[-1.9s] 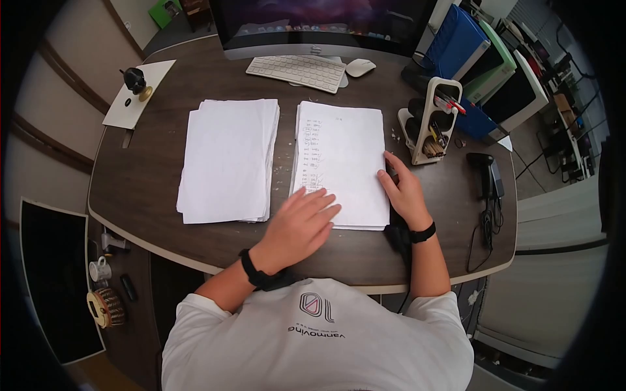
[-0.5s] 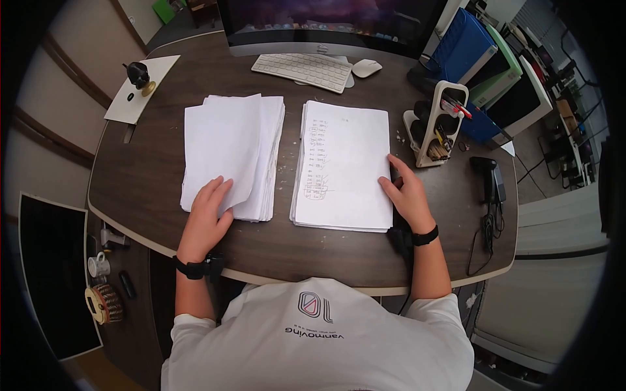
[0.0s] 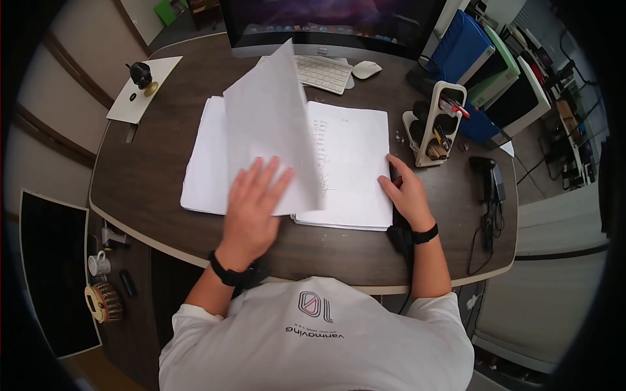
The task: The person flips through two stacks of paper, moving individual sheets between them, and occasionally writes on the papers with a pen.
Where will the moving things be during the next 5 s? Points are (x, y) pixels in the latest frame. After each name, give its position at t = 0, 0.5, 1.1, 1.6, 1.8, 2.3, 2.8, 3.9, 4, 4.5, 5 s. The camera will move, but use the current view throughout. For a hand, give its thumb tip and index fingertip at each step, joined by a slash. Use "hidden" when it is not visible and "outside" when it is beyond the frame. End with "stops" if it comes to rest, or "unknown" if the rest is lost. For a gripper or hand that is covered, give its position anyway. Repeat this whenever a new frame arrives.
blank white paper sheet: (274, 142) (345, 163) (346, 163) (347, 165) (347, 165) (347, 165) hidden hidden hidden hidden hidden
blank white paper sheet: (209, 158) (209, 158) (209, 158) (209, 158) (237, 154) (237, 143) (345, 161) stops
sheet with rows of handwritten notes: hidden hidden hidden hidden hidden (238, 156) (238, 156) (238, 156) (238, 156) (235, 150) (252, 138)
left hand: (264, 210)/(287, 170) (345, 221)/(364, 201) (345, 227)/(365, 202) (244, 225)/(236, 184) (232, 226)/(230, 194) (214, 203)/(216, 190) (333, 222)/(358, 200) (354, 230)/(367, 204) (342, 234)/(355, 206) (221, 216)/(221, 192) (238, 202)/(249, 178)
right hand: (381, 180)/(390, 156) (392, 172)/(391, 155) (390, 170)/(393, 152) (384, 175)/(391, 156) stops

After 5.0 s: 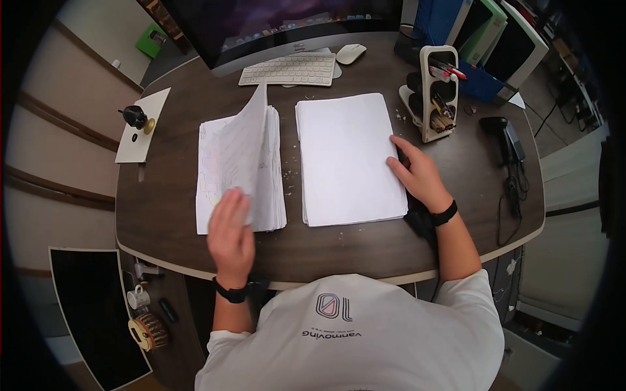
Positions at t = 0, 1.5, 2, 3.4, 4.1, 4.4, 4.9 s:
sheet with rows of handwritten notes: (243, 156) (350, 158) (350, 158) hidden hidden hidden hidden
sheet with colorful flower drawing: (207, 176) (207, 176) (229, 176) (351, 159) stops
white sheet with small red writing: hidden hidden hidden (237, 174) (235, 170) (234, 168) (220, 157)
left hand: (244, 220)/(248, 197) (316, 229)/(316, 197) (239, 242)/(231, 220) (331, 226)/(332, 194) (240, 238)/(233, 211) (229, 225)/(227, 212) (227, 217)/(228, 201)

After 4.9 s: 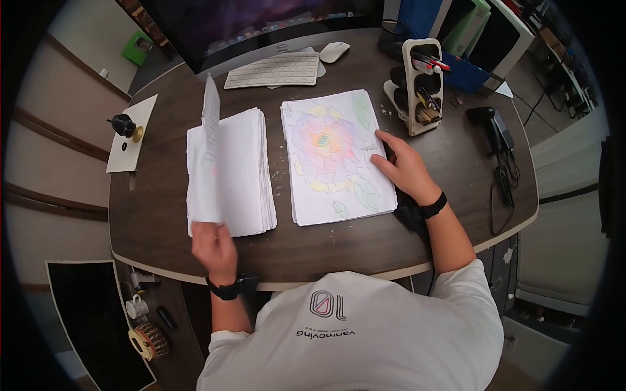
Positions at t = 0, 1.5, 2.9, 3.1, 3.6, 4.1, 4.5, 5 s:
white sheet with small red writing: (207, 161) (335, 156) (337, 156) (337, 156) hidden hidden hidden hidden
blank white paper sheet: (238, 174) (238, 174) (224, 170) (236, 161) (337, 156) stops
left hand: (217, 221)/(217, 204) (359, 216)/(370, 196) (226, 229)/(225, 207) (232, 221)/(232, 187) (353, 215)/(363, 190) (356, 214)/(364, 182) (271, 228)/(254, 194) (231, 240)/(225, 220)
right hand: (375, 159)/(379, 134) (382, 150)/(380, 133) stops

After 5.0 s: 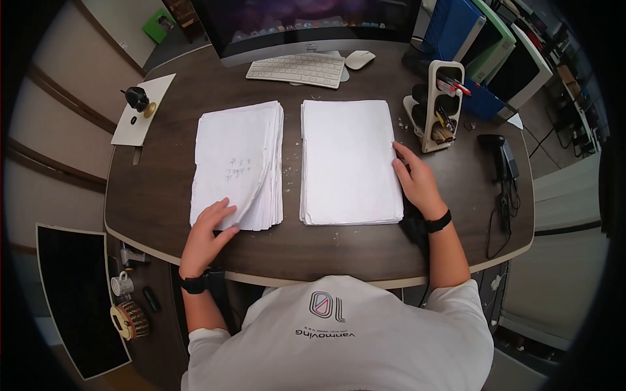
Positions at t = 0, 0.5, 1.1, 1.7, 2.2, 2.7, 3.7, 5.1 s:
creased sheet with short handwritten note: (234, 165) (233, 162) (233, 153) (351, 162) (351, 160) (353, 161) (353, 161) hidden
white sheet with two lines of text: hidden (245, 166) (245, 166) (245, 166) (245, 166) (245, 166) (241, 158) (355, 159)
left hand: (234, 230)/(230, 208) (219, 214)/(214, 225) (221, 208)/(221, 175) (363, 218)/(374, 191) (366, 211)/(372, 181) (328, 234)/(324, 188) (221, 214)/(219, 222) (379, 217)/(396, 197)

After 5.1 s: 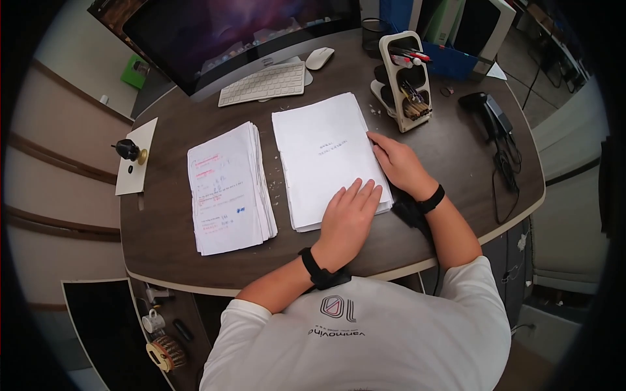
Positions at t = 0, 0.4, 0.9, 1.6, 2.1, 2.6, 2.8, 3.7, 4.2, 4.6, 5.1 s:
sheet with red and blue annotations: (226, 189) (226, 189) (223, 188) (221, 186) (295, 157) (331, 156) (332, 155) (331, 160) (331, 160) (331, 160) hidden
blank white paper sheet: hidden hidden hidden hidden (226, 190) (226, 190) (226, 190) (226, 190) (221, 189) (216, 179) (323, 157)
left hand: (367, 210)/(378, 186) (372, 219)/(378, 193) (250, 253)/(230, 220) (225, 240)/(224, 215) (308, 211)/(320, 172) (349, 207)/(360, 177) (347, 206)/(357, 175) (267, 243)/(242, 204) (230, 254)/(221, 231) (223, 227)/(218, 204) (349, 206)/(360, 182)

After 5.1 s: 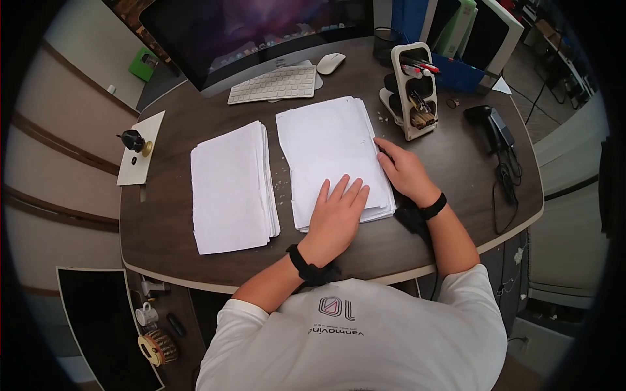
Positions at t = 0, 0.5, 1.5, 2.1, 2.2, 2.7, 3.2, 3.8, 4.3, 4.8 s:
blank white paper sheet: (230, 189) (230, 189) (224, 183) (320, 154) (330, 158) (335, 160) stops
left hand: (353, 209)/(365, 187) (363, 211)/(371, 187) (221, 241)/(219, 232) (347, 207)/(358, 180) (358, 207)/(368, 182) (358, 213)/(372, 190) (316, 180)/(290, 154) (320, 188)/(292, 157) (248, 254)/(225, 216) (218, 253)/(212, 231)
right hand: (380, 155)/(377, 140) (380, 155)/(377, 140) (379, 155)/(376, 141) (380, 155)/(376, 140) (380, 154)/(376, 140) (377, 153)/(378, 138) (372, 158)/(376, 136) stops

